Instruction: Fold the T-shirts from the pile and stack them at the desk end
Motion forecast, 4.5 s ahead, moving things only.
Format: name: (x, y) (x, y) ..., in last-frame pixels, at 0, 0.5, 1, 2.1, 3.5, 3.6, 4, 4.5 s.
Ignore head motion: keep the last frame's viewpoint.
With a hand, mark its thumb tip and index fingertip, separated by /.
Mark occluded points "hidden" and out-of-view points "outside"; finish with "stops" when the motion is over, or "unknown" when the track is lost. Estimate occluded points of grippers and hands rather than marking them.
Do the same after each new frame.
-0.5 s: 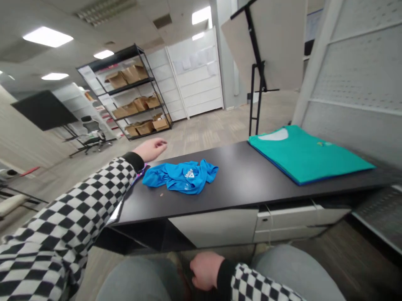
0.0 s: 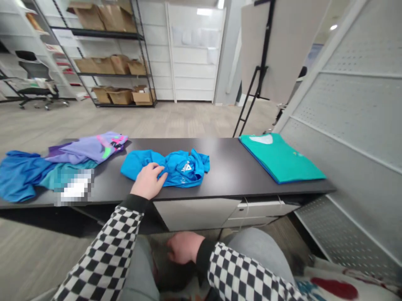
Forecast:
left hand: (165, 171)/(165, 168) (158, 171)/(158, 175) (166, 197)/(169, 186) (164, 187)/(162, 184) (162, 181)/(165, 177) (163, 182)/(165, 178) (164, 183)/(167, 179) (159, 183)/(162, 180)
right hand: (169, 258)/(171, 252) (164, 240)/(160, 236) (204, 190)/(192, 180) (198, 177)/(198, 172) (199, 177)/(198, 175) (199, 177)/(199, 174) (200, 177)/(200, 173) (201, 177)/(201, 172)

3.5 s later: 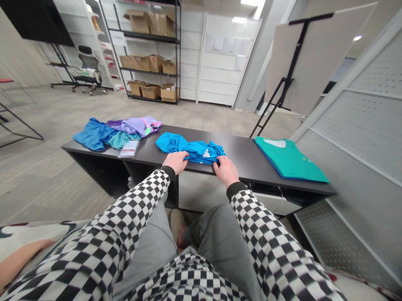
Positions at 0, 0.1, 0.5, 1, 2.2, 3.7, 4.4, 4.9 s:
bright blue marathon T-shirt: (191, 149) (191, 149) (190, 150) (191, 150) (206, 100) (206, 152) (206, 165) (207, 162)
left hand: (187, 159)/(189, 158) (187, 160)/(189, 158) (188, 160)/(190, 159) (184, 161)/(186, 159) outside (188, 88)/(181, 87) (194, 133)/(188, 135) (202, 133)/(199, 131)
right hand: (216, 162)/(215, 161) (216, 162)/(215, 160) (217, 162)/(217, 160) (218, 162)/(218, 159) (290, 43)/(302, 60) (254, 109)/(261, 115) (230, 140)/(236, 144) (223, 135)/(225, 137)

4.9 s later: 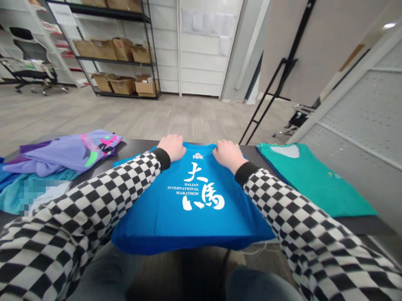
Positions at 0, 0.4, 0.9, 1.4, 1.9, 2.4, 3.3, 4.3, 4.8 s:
bright blue marathon T-shirt: (196, 191) (194, 189) (195, 189) (189, 185) (190, 186) (188, 185) (188, 185) stops
left hand: (184, 147)/(180, 144) (195, 160)/(185, 147) (193, 158)/(184, 145) (189, 156)/(178, 142) (218, 155)/(209, 145) (223, 162)/(215, 149) (222, 161)/(214, 149) (247, 193)/(246, 174) (242, 185)/(240, 170)
right hand: (215, 149)/(217, 149) (199, 158)/(208, 148) (218, 155)/(224, 147) (212, 152)/(219, 144) (232, 142)/(233, 140) (246, 165)/(247, 166) (255, 153)/(254, 158) (242, 156)/(236, 152) (234, 158)/(237, 149)

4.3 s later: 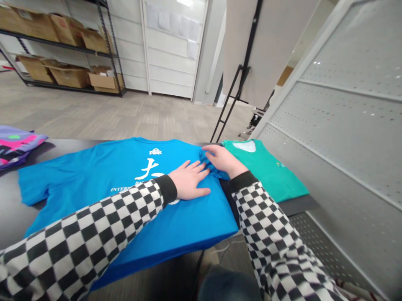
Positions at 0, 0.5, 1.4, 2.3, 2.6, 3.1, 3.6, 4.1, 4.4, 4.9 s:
bright blue marathon T-shirt: (146, 192) (146, 192) (146, 189) (150, 190) (152, 189) (152, 189) (152, 188) (154, 189) (153, 190) (150, 189)
left hand: (212, 191)/(211, 171) (207, 183)/(206, 167) (175, 153)/(170, 142) (100, 180)/(98, 160) (100, 182)/(91, 162) (101, 184)/(87, 163) (64, 166)/(70, 163) (72, 173)/(60, 163) (104, 164)/(103, 150) (103, 160)/(94, 147)
right hand: (207, 153)/(201, 149) (201, 155)/(204, 147) (208, 152)/(212, 146) (188, 167)/(191, 155) (189, 167)/(193, 154) (192, 165)/(199, 152) (202, 160)/(206, 153) (206, 159)/(212, 152) (205, 151)/(202, 142) (204, 155)/(211, 148)

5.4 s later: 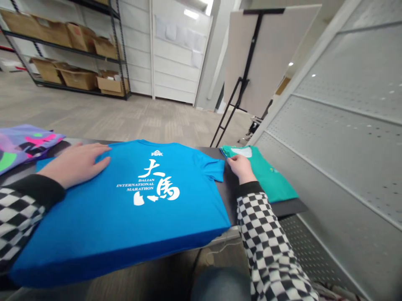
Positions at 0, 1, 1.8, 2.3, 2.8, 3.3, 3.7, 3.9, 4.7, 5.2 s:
left hand: (114, 156)/(114, 149) (205, 159)/(202, 149) (216, 160)/(209, 162) (212, 157)/(210, 160) (212, 156)/(209, 158) (211, 155)/(209, 158) (213, 153)/(211, 157) (214, 154)/(214, 157) (193, 150)/(195, 148) (193, 152)/(195, 149)
right hand: (229, 158)/(229, 160) (220, 159)/(223, 157) (216, 155)/(217, 151) (209, 160)/(212, 161) (210, 158)/(213, 160) (222, 155)/(223, 154) (215, 161)/(212, 159) (213, 165)/(210, 160) (206, 146)/(205, 147) (218, 155)/(213, 157)

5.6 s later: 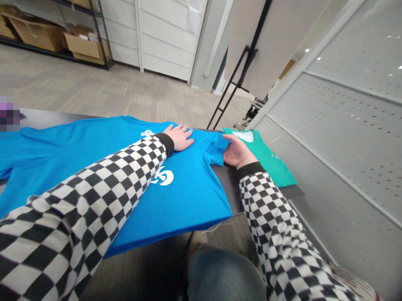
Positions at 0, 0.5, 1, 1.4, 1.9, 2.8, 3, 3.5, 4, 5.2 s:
right hand: (222, 139)/(218, 139) (218, 136)/(215, 136) (218, 139)/(216, 142) (210, 149)/(211, 144) (213, 140)/(218, 140) (216, 154)/(220, 156) (216, 166)/(217, 160) (223, 157)/(225, 154) (222, 144)/(226, 157) (221, 141)/(219, 142)

